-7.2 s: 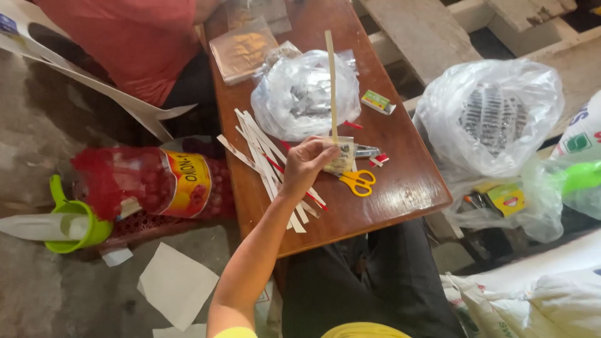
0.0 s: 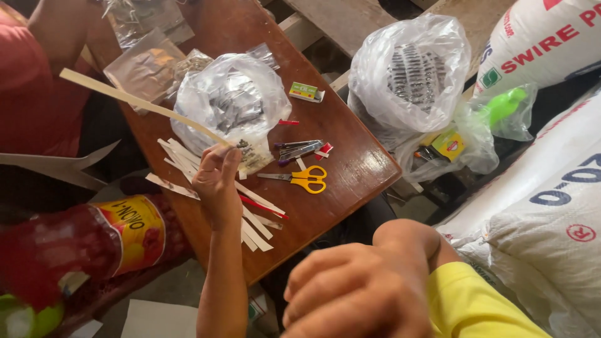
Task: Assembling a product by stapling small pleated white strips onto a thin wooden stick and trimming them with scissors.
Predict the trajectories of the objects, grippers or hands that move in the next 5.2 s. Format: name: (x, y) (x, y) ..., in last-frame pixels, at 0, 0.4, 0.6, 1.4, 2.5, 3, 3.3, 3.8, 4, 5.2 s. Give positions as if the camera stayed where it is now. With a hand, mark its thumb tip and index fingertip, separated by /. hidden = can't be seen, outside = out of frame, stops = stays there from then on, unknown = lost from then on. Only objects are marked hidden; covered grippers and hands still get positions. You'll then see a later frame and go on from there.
long cardboard strip with small packets stapled on: (240, 150) (239, 151) (248, 153) (247, 154) (261, 162) (261, 161) (258, 167) (256, 164) (256, 163) (259, 168)
purple and metal stapler: (299, 149) (299, 149) (299, 149) (299, 149) (299, 149) (299, 149) (299, 149) (299, 149) (299, 149) (276, 144)
left hand: (237, 151)/(238, 157) (237, 152)/(237, 150) (244, 154)/(245, 155) (245, 155)/(244, 154) (259, 160)/(262, 158) (244, 162)/(256, 150) (254, 158)/(256, 157) (251, 157)/(252, 155) (250, 157)/(253, 154) (255, 160)/(255, 152)

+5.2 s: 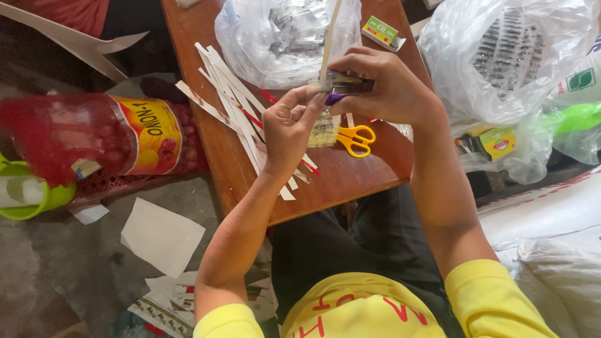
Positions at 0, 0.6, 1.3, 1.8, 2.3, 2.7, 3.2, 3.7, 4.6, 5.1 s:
long cardboard strip with small packets stapled on: (322, 111) (320, 116) (287, 86) (240, 76) (247, 73) (250, 75) (258, 77) (289, 86) (306, 89) (294, 93)
purple and metal stapler: (349, 86) (340, 86) (346, 85) (348, 106) stops
small clear packet with dark contents: hidden hidden hidden hidden hidden hidden (322, 36) (319, 35) (319, 48) (319, 55)
left hand: (322, 99)/(323, 89) (322, 102)/(321, 88) (277, 81)/(275, 80) (223, 63)/(225, 63) (233, 64)/(236, 66) (237, 65)/(239, 65) (243, 65)/(245, 66) (278, 80)/(277, 76) (297, 83)/(298, 79) (278, 86)/(280, 83)
right hand: (331, 111)/(326, 73) (322, 105)/(324, 87) (339, 109)/(341, 79) (326, 34)/(327, 33) (311, 33)/(310, 30) (316, 34)/outside (316, 14)/(317, 5) (331, 28)/(335, 5) (322, 65)/(313, 29) (327, 62)/(326, 22)

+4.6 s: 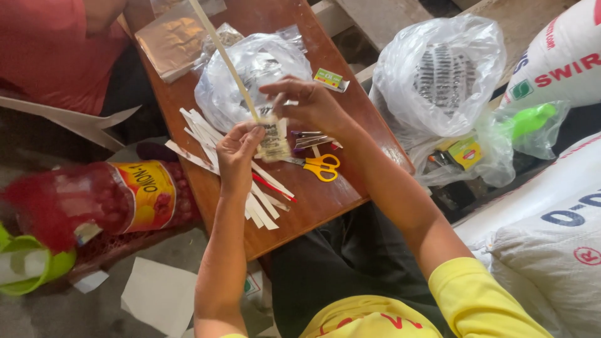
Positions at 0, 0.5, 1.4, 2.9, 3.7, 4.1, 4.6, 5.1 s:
long cardboard strip with small packets stapled on: (269, 131) (258, 136) (267, 134) (272, 134) (272, 137) (278, 139) (282, 143) (275, 147)
small clear packet with dark contents: (270, 100) (270, 106) hidden hidden (284, 96) (273, 124) (275, 124) (265, 130)
left hand: (260, 128)/(261, 125) (244, 133)/(245, 130) (255, 131)/(257, 128) (267, 132)/(269, 128) (263, 129)/(265, 130) (274, 134)/(276, 135) (272, 141)/(277, 127) (269, 133)/(269, 129)
right hand: (276, 112)/(263, 88) (278, 109)/(270, 83) (269, 112)/(270, 106) (273, 113)/(270, 113) (286, 87)/(290, 90) (269, 115)/(272, 113) (270, 115)/(277, 116) (264, 123)/(271, 121)

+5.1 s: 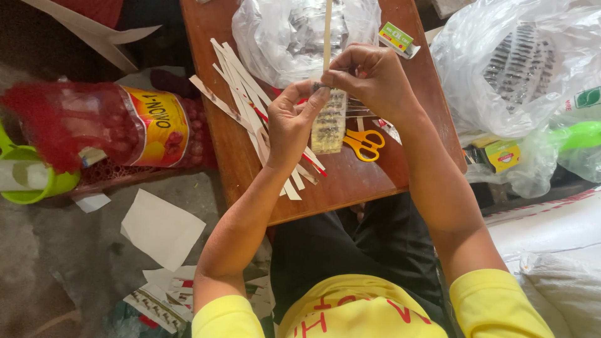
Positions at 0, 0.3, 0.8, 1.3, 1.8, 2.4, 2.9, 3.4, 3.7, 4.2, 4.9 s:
long cardboard strip with small packets stapled on: (328, 111) (327, 108) (328, 108) (330, 110) (333, 108) (333, 110) (335, 112) (336, 110) (337, 112) (340, 112) (321, 101)
left hand: (326, 93)/(325, 87) (323, 91)/(324, 87) (323, 91)/(324, 87) (327, 90)/(324, 83) (320, 85)/(324, 80) (331, 92)/(327, 84) (331, 94)/(330, 90) (331, 91)/(331, 86) (332, 92)/(334, 88) (337, 92)/(338, 89) (313, 83)/(313, 86)
right hand: (321, 77)/(330, 77) (331, 68)/(334, 71) (337, 60)/(338, 67) (323, 76)/(325, 75) (327, 75)/(331, 77) (326, 75)/(331, 76) (328, 76)/(329, 78) (331, 75)/(331, 75) (331, 77)/(332, 75) (329, 80)/(334, 79) (353, 92)/(360, 70)

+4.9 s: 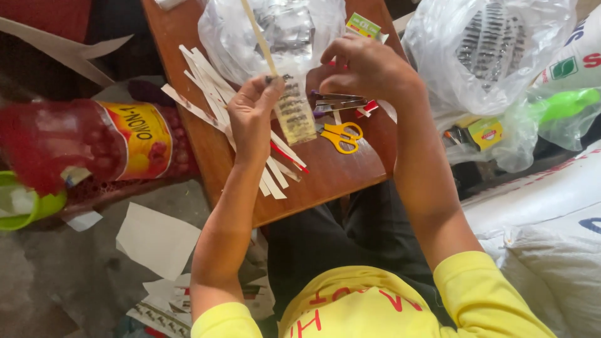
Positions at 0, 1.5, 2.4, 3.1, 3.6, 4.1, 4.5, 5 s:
long cardboard strip with small packets stapled on: (290, 100) (302, 112) (304, 118) (303, 118) (302, 119) (270, 97) (256, 92) (254, 91)
purple and metal stapler: (338, 102) (321, 59) (316, 83) (312, 83) (316, 75) (328, 96) stops
small clear packet with dark contents: (278, 79) (298, 89) (298, 95) (294, 94) (293, 94) (256, 77) (239, 72) (237, 72)
left hand: (280, 83)/(280, 86) (297, 95)/(298, 92) (301, 98)/(299, 88) (299, 98)/(298, 87) (300, 97)/(299, 90) (260, 81)/(256, 86) (239, 75)/(233, 86) (239, 76)/(237, 79)
right hand: (324, 87)/(328, 64) (312, 79)/(303, 45) (299, 105)/(301, 77) (295, 102)/(295, 78) (306, 101)/(304, 70) (312, 75)/(326, 69) (301, 27)/(298, 26) (296, 31)/(294, 32)

